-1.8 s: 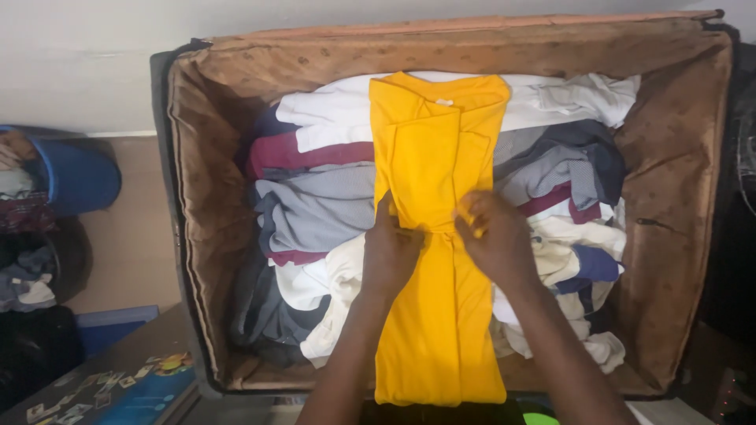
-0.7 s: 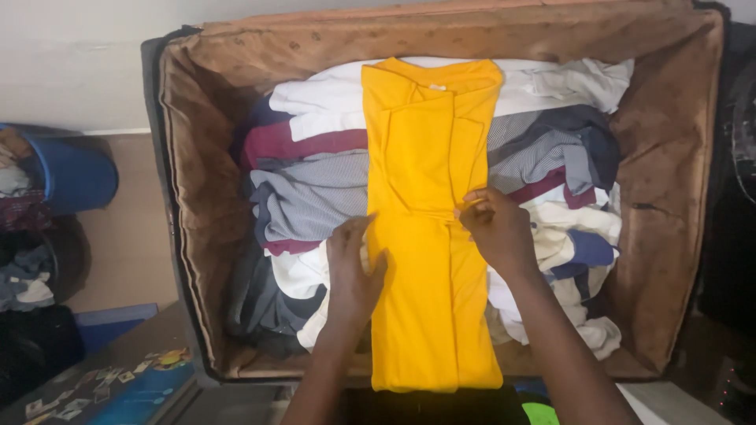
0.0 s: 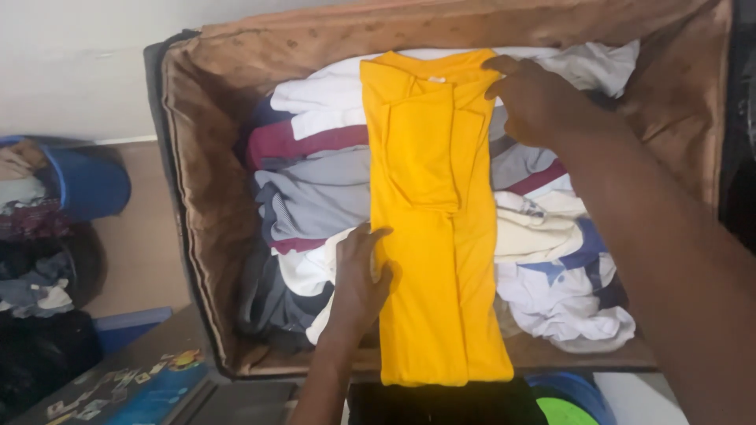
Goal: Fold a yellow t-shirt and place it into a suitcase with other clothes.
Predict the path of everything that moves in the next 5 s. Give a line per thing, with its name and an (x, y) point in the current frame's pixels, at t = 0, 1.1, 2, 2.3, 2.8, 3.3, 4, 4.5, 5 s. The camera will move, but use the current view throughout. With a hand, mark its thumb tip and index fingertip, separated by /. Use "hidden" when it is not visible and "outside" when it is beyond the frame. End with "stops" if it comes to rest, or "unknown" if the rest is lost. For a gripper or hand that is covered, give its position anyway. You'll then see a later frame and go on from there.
yellow t-shirt: (435, 221) (432, 216) (431, 218) (432, 218) (431, 214) (433, 216) (429, 221) (437, 234) (436, 252)
left hand: (388, 269)/(387, 229) (386, 217)/(386, 200) (390, 279)/(393, 256) (403, 286)/(392, 244) (409, 312)/(389, 259) (421, 334)/(377, 270) (418, 349)/(400, 332) (408, 381)/(396, 324) (391, 394)/(376, 375)
right hand: (518, 114)/(488, 98) (483, 232)/(507, 184) (484, 277)/(496, 253) (496, 272)/(498, 260) (466, 304)/(469, 278) (484, 325)/(480, 303) (482, 334)/(480, 308) (453, 369)/(467, 361) (468, 364)/(477, 361)

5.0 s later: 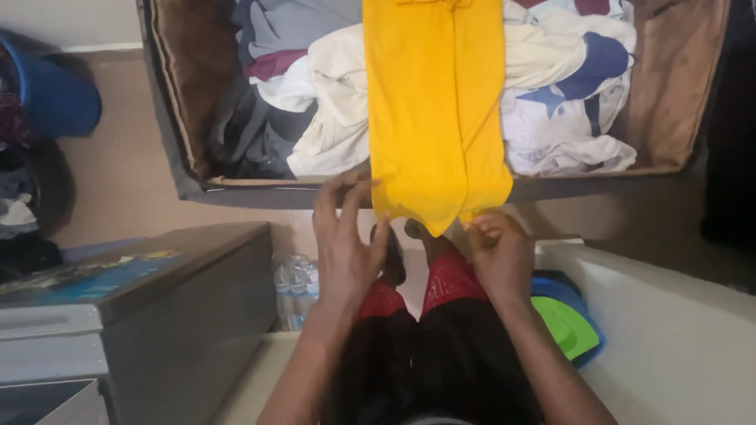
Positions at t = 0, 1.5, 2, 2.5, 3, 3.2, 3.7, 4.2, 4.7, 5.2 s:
yellow t-shirt: (436, 65) (437, 84) (442, 66) (440, 61) (443, 50) (439, 47) (435, 37) (432, 34) (429, 6) (428, 14)
left hand: (385, 216)/(370, 181) (376, 251)/(398, 222) (386, 207)/(381, 230) (405, 226)/(402, 188) (405, 186)/(399, 166) (389, 143)/(386, 142) (385, 168)/(391, 151) (381, 179)/(389, 134) (375, 102)/(373, 102) (374, 129)/(359, 113)
right hand: (466, 225)/(475, 225) (494, 262)/(483, 242) (505, 215)/(504, 202) (486, 227)/(497, 183) (509, 184)/(506, 166) (501, 143)/(506, 137) (470, 168)/(480, 138) (484, 175)/(479, 141) (487, 112)/(491, 103) (487, 127)/(489, 112)

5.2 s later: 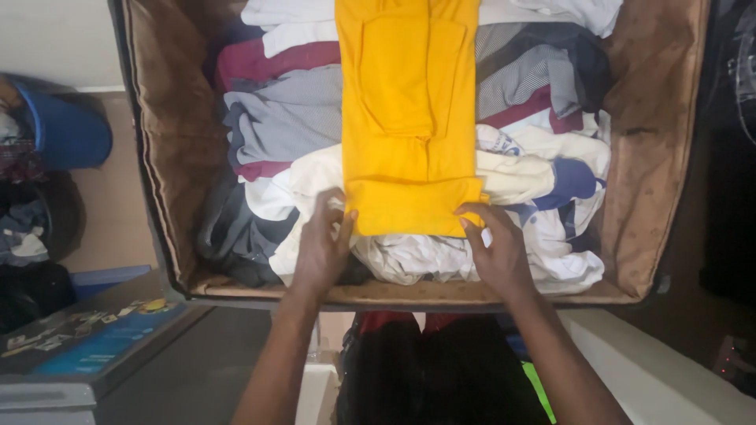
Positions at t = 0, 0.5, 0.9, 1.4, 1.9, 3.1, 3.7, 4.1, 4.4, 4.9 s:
yellow t-shirt: (409, 109) (410, 104) (411, 85) (407, 72) (404, 83) (406, 87) (408, 106) (412, 127) (405, 115) (415, 120)
left hand: (353, 214)/(340, 196) (358, 232)/(362, 184) (365, 203)/(364, 167) (353, 150)/(349, 138) (340, 158)/(337, 138) (359, 181)/(361, 133) (358, 197)/(369, 157) (344, 201)/(351, 168) (363, 173)/(345, 130) (369, 183)/(348, 133)
right hand: (463, 221)/(467, 206) (459, 226)/(463, 181) (469, 196)/(473, 163) (449, 182)/(474, 138) (462, 163)/(483, 133) (459, 180)/(457, 143) (469, 197)/(467, 162) (487, 206)/(471, 179) (464, 82)/(465, 42) (479, 49)/(482, 30)

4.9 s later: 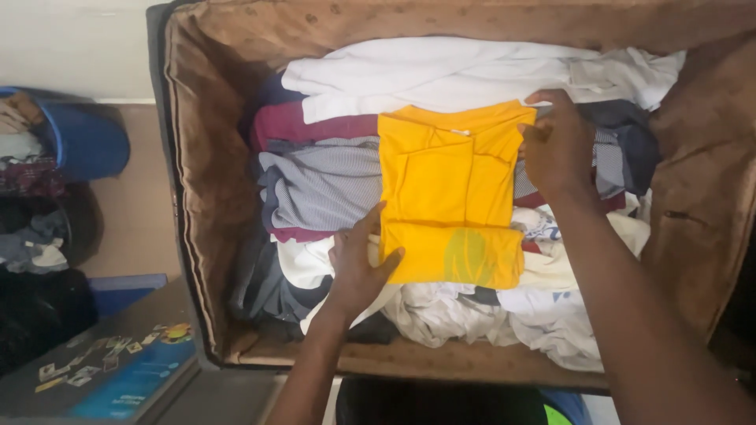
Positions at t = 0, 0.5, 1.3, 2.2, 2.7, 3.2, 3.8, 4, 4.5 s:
left hand: (400, 257)/(381, 207) (397, 244)/(379, 216) (395, 241)/(377, 211) (394, 243)/(379, 219) (394, 240)/(380, 217) (391, 233)/(383, 222) (370, 221)/(374, 223) (382, 217)/(382, 222) (377, 224)/(379, 218)
right hand: (521, 127)/(525, 109) (506, 187)/(529, 132) (518, 157)/(511, 158) (515, 151)/(530, 135) (519, 139)/(523, 133) (497, 211)/(528, 158) (490, 189)/(523, 154) (414, 169)/(413, 139) (391, 166)/(390, 115)

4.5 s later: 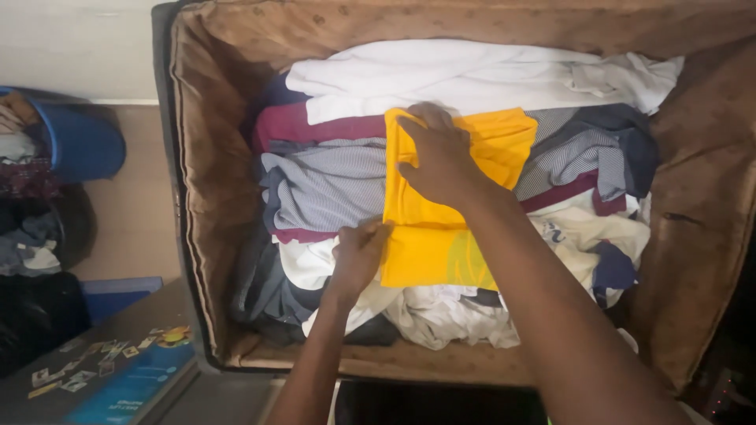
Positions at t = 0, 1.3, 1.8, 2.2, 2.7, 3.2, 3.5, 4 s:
yellow t-shirt: (452, 198) (445, 200) (451, 198) (450, 188) (446, 173) (449, 182) (478, 202) (443, 204)
left hand: (386, 227)/(387, 221) (375, 265)/(392, 227) (396, 254)/(390, 230) (381, 211)/(387, 219) (387, 195)/(375, 174) (414, 199)/(408, 172) (431, 272)/(445, 271) (440, 241)/(414, 194)
right hand: (401, 169)/(401, 118) (480, 280)/(485, 240) (492, 257)/(504, 219) (498, 222)/(523, 187) (503, 194)/(554, 146) (497, 203)/(512, 171) (507, 196)/(505, 160) (439, 205)/(451, 174)

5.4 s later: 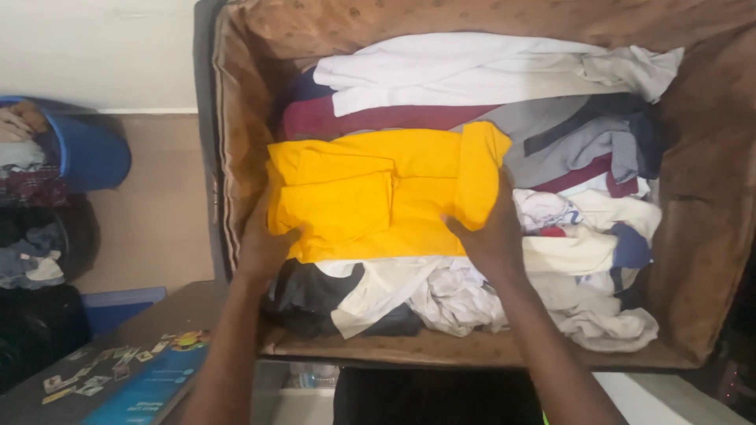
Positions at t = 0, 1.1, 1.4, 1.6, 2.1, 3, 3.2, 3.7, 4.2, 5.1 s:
yellow t-shirt: (387, 195) (411, 194) (409, 196) (442, 192) (469, 202) (466, 224) (460, 221) (456, 226) (458, 229) (466, 194)
left hand: (304, 227)/(278, 185) (364, 236)/(366, 178) (355, 219)/(360, 191) (352, 225)/(354, 213) (362, 258)/(367, 246) (345, 277)/(345, 272) (337, 304)/(346, 296) (342, 223)/(335, 180) (338, 212)/(316, 145) (334, 190)/(319, 153)
right hand: (452, 210)/(503, 166) (607, 251)/(613, 225) (479, 247)/(490, 217) (580, 229)/(582, 221) (559, 254)/(567, 227) (622, 289)/(615, 277) (622, 305)/(622, 308) (603, 257)/(609, 248) (571, 210)/(576, 187) (625, 156)/(624, 161)

